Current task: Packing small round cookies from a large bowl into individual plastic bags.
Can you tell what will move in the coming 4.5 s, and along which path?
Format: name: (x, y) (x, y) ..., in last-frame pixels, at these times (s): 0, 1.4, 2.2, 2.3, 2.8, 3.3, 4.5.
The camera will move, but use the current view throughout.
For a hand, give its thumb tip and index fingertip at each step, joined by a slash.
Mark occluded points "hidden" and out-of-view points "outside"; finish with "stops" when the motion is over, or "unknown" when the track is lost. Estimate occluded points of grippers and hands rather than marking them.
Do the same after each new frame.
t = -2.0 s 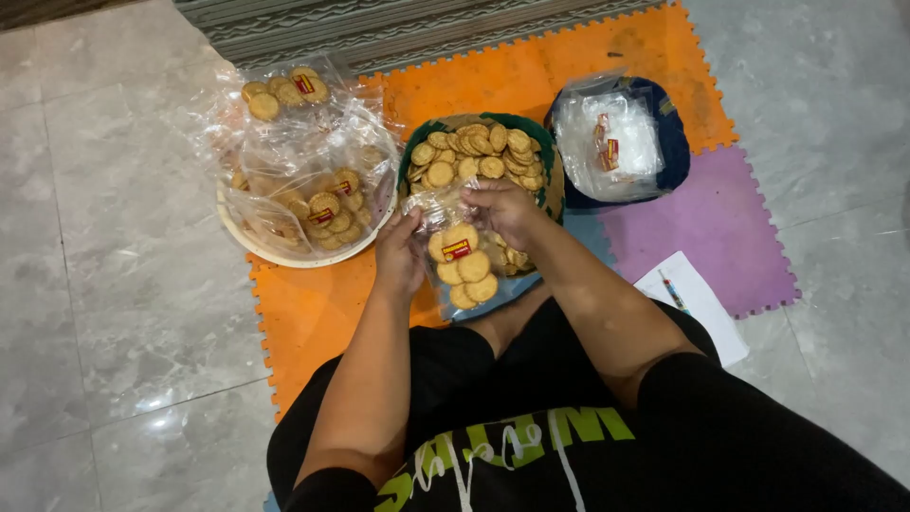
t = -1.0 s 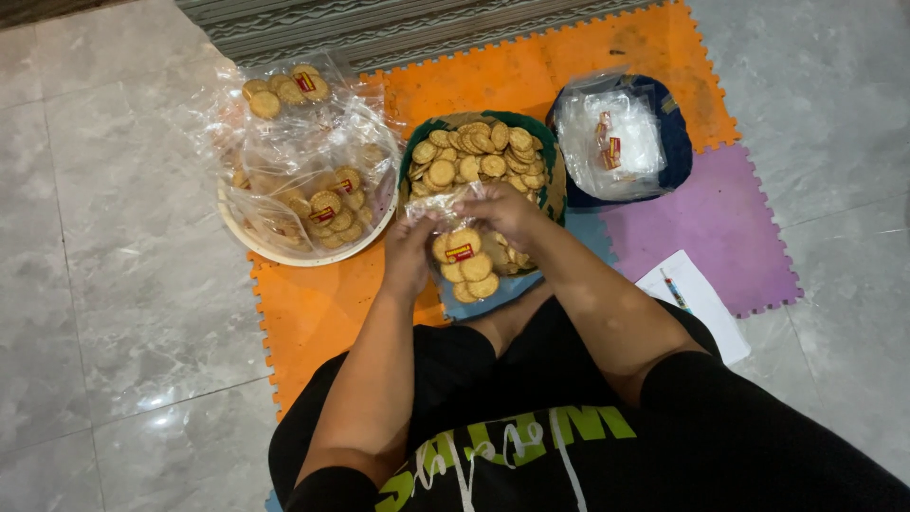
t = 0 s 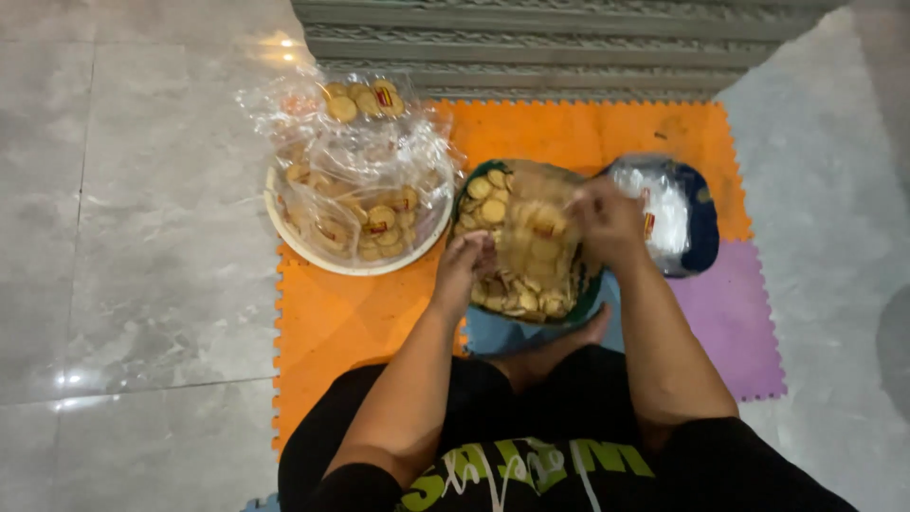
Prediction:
clear bag of cookies with red label: (540, 228) (493, 115) stops
clear plastic bag with red label: hidden hidden hidden (647, 191) (605, 172) (514, 242) (477, 329)
left hand: (479, 235)/(487, 238) (491, 228)/(495, 222) (465, 252)/(468, 243) (464, 253)/(468, 246) (467, 260)/(475, 255) (443, 255)/(444, 228) (465, 268)/(491, 271)
right hand: (571, 195)/(575, 199) (567, 114)/(566, 107) (615, 222)/(629, 208) (623, 222)/(630, 212) (625, 185)/(633, 167) (574, 224)/(580, 196) (492, 306)/(500, 283)

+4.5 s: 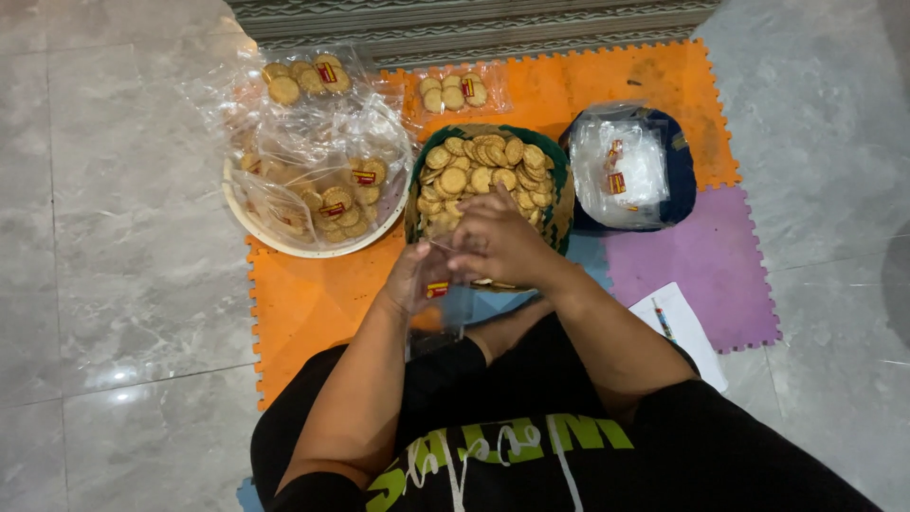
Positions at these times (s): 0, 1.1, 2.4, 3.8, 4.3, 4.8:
clear plastic bag with red label: (438, 294) (400, 244) (410, 250) (463, 289) (470, 271) (474, 262)
left hand: (423, 236)/(451, 240) (364, 212)/(401, 201) (369, 214)/(415, 205) (448, 248)/(490, 254) (473, 284)/(475, 266) (477, 272)/(474, 261)
right hand: (449, 271)/(457, 249) (539, 179)/(538, 171) (449, 184)/(453, 190) (491, 261)/(482, 259) (492, 262)/(474, 249) (489, 239)/(475, 220)

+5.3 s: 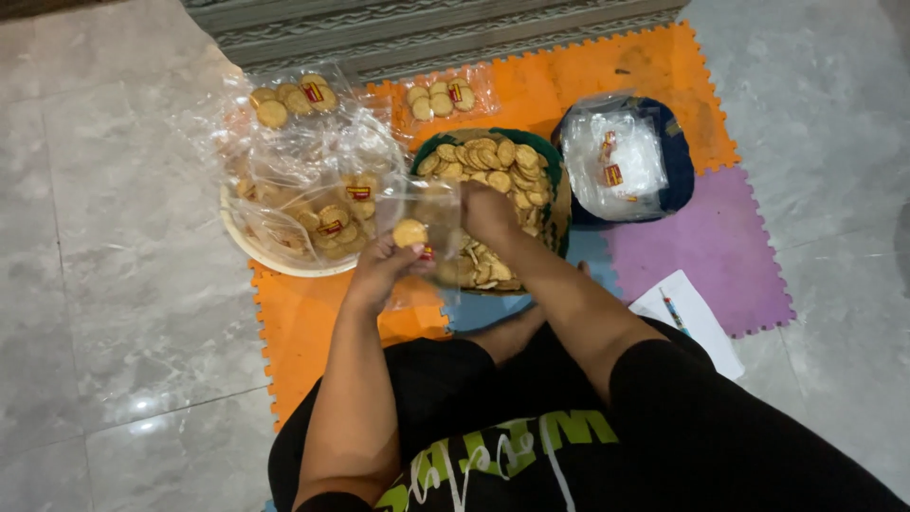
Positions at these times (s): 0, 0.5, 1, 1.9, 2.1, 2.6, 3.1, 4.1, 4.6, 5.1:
clear plastic bag with red label: (421, 239) (439, 247) (457, 246) (465, 251) (466, 251) (461, 244) (459, 244) (462, 249) (459, 256) (459, 260)
small round cookie: (409, 233) (429, 241) (439, 250) (445, 259) (445, 259) (439, 252) (438, 250) (442, 255) (439, 255) (448, 254)
small round cookie: hidden hidden (520, 179) (490, 204) (491, 208) (489, 207) (486, 209) (481, 236) (468, 252) (468, 265)
left hand: (416, 247)/(416, 241) (437, 255)/(433, 245) (447, 264)/(444, 254) (451, 273)/(450, 256) (450, 274)/(448, 254) (446, 267)/(444, 255) (445, 264)/(442, 252) (448, 272)/(445, 252) (451, 272)/(447, 244) (453, 271)/(448, 255)
right hand: (454, 205)/(458, 202) (464, 178)/(454, 176) (524, 187)/(535, 162) (499, 198)/(485, 181) (499, 199)/(483, 184) (491, 212)/(492, 197) (488, 213)/(492, 200) (485, 236)/(476, 220) (475, 249)/(467, 237) (483, 260)/(470, 246)

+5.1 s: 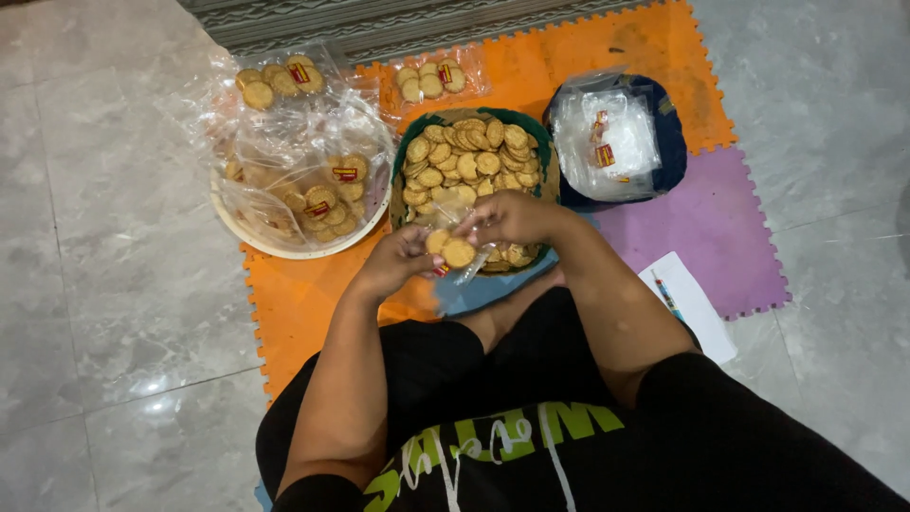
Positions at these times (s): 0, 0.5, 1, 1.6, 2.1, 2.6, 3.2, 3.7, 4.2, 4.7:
clear plastic bag with red label: (449, 247) (452, 248) (460, 234) (457, 190) (420, 176) (389, 182) (392, 185) (423, 200) (425, 209) (429, 211)
small round cookie: (458, 252) (462, 257) (464, 268) (425, 232) (402, 230) (380, 229) (370, 231) (383, 239) (386, 241) (391, 243)
small round cookie: hidden hidden hidden hidden hidden hidden hidden (527, 155) (528, 158) (501, 173)
left hand: (443, 258)/(438, 243) (463, 243)/(461, 234) (463, 262)/(457, 256) (412, 211)/(400, 201) (379, 212)/(388, 210) (351, 212)/(366, 208) (341, 210)/(357, 209) (369, 212)/(375, 215) (374, 216)/(378, 212) (379, 218)/(383, 214)
right hand: (472, 246)/(460, 233) (462, 234)/(471, 232) (468, 211)/(471, 206) (494, 161)/(499, 166) (532, 139)/(526, 140) (436, 218)/(438, 208) (457, 170)/(451, 177) (535, 158)/(548, 139) (523, 156)/(522, 149) (499, 178)/(511, 153)

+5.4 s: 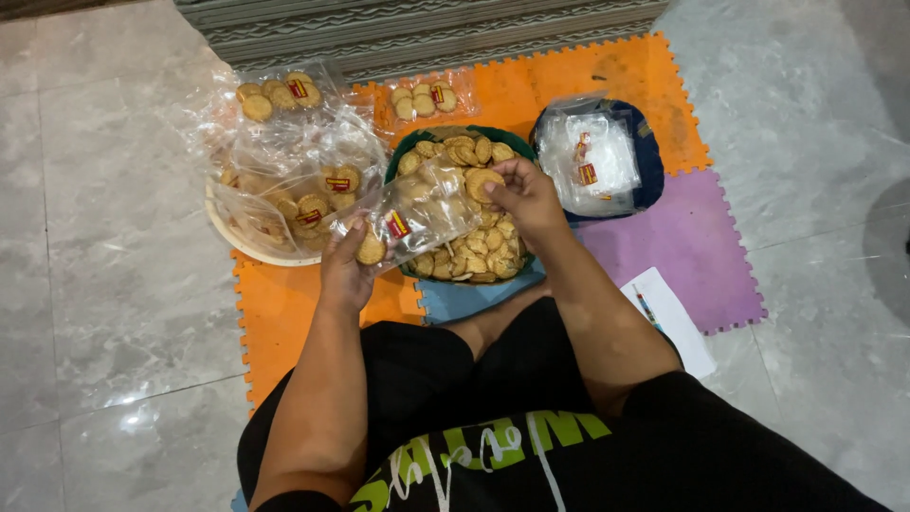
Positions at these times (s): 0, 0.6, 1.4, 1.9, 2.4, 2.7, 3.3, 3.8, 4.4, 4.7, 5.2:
clear plastic bag with red label: (411, 219) (416, 217) (415, 218) (425, 220) (435, 230) (433, 232) (429, 233) (428, 233) (429, 234) (427, 236) (416, 221)
small round cookie: (370, 249) (375, 247) (376, 247) (392, 251) (403, 258) (401, 260) (399, 260) (406, 264) (409, 264) (405, 266) (393, 256)
small round cookie: (485, 185) (483, 179) (460, 206) (436, 224) (425, 237) (422, 237) (420, 233) (420, 233) (423, 234) (416, 237) (400, 226)
left hand: (360, 219)/(363, 213) (367, 217)/(368, 209) (365, 218)/(369, 210) (385, 231)/(382, 226) (400, 236)/(395, 231) (399, 237)/(396, 234) (389, 230)/(399, 237) (410, 242)/(402, 240) (399, 233)/(406, 240) (393, 233)/(400, 240) (396, 238)/(385, 230)
right hand: (485, 184)/(492, 170) (487, 179)/(493, 172) (473, 194)/(471, 185) (460, 223)/(470, 197) (470, 243)/(460, 230) (463, 248)/(448, 233) (459, 239)/(442, 226) (449, 236)/(441, 221) (439, 237)/(443, 228) (447, 238)/(438, 226) (455, 204)/(449, 190)

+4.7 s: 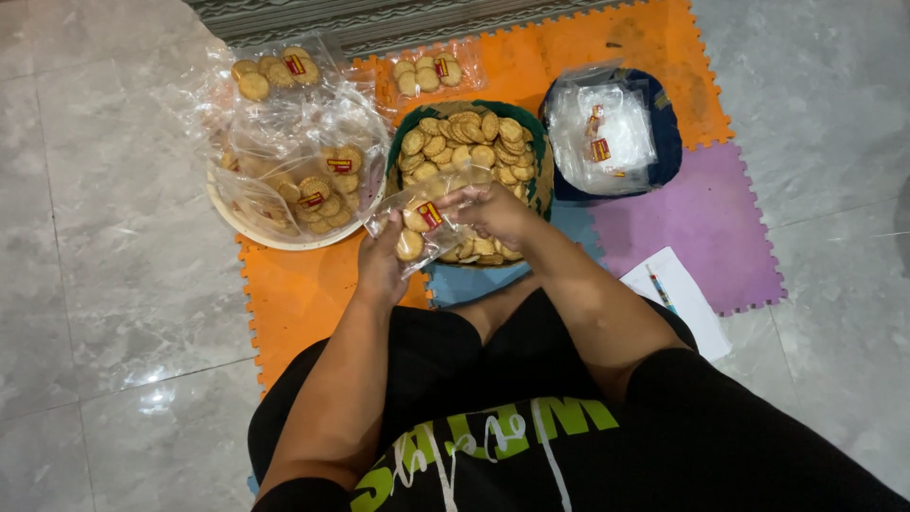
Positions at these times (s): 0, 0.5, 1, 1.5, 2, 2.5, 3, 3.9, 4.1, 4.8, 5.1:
clear plastic bag with red label: (431, 215) (418, 199) (368, 170) (374, 161) (378, 157) (388, 167) (427, 183) (426, 185) (426, 186) (430, 187) (434, 191)
small round cookie: (408, 246) (395, 236) (356, 219) (367, 208) (372, 206) (374, 212) (393, 221) (393, 222) stops
small round cookie: (419, 216) (403, 205) (353, 187) (362, 174) (366, 171) (375, 177) (403, 190) (404, 192) (403, 193) (408, 194) (413, 196)
small round cookie: hidden hidden hidden hidden hidden (493, 165) (512, 129) (507, 138) (503, 140) (513, 145) (499, 165)
left hand: (395, 212)/(403, 219) (399, 217)/(387, 209) (350, 198)/(346, 193) (355, 186)/(352, 184) (361, 183)/(354, 180) (366, 191)/(360, 188) (393, 203)/(387, 195) (395, 203)/(387, 197) (395, 204)/(387, 198) (397, 206)/(388, 199) (403, 207)/(395, 198)
right hand: (451, 217)/(442, 204) (459, 181)/(452, 166) (486, 166)/(478, 162) (436, 208)/(438, 203) (426, 199)/(433, 202) (501, 167)/(495, 159) (520, 137)/(534, 116) (520, 142)/(522, 129) (514, 140)/(518, 138) (514, 140)/(517, 117) (496, 163)/(504, 144)

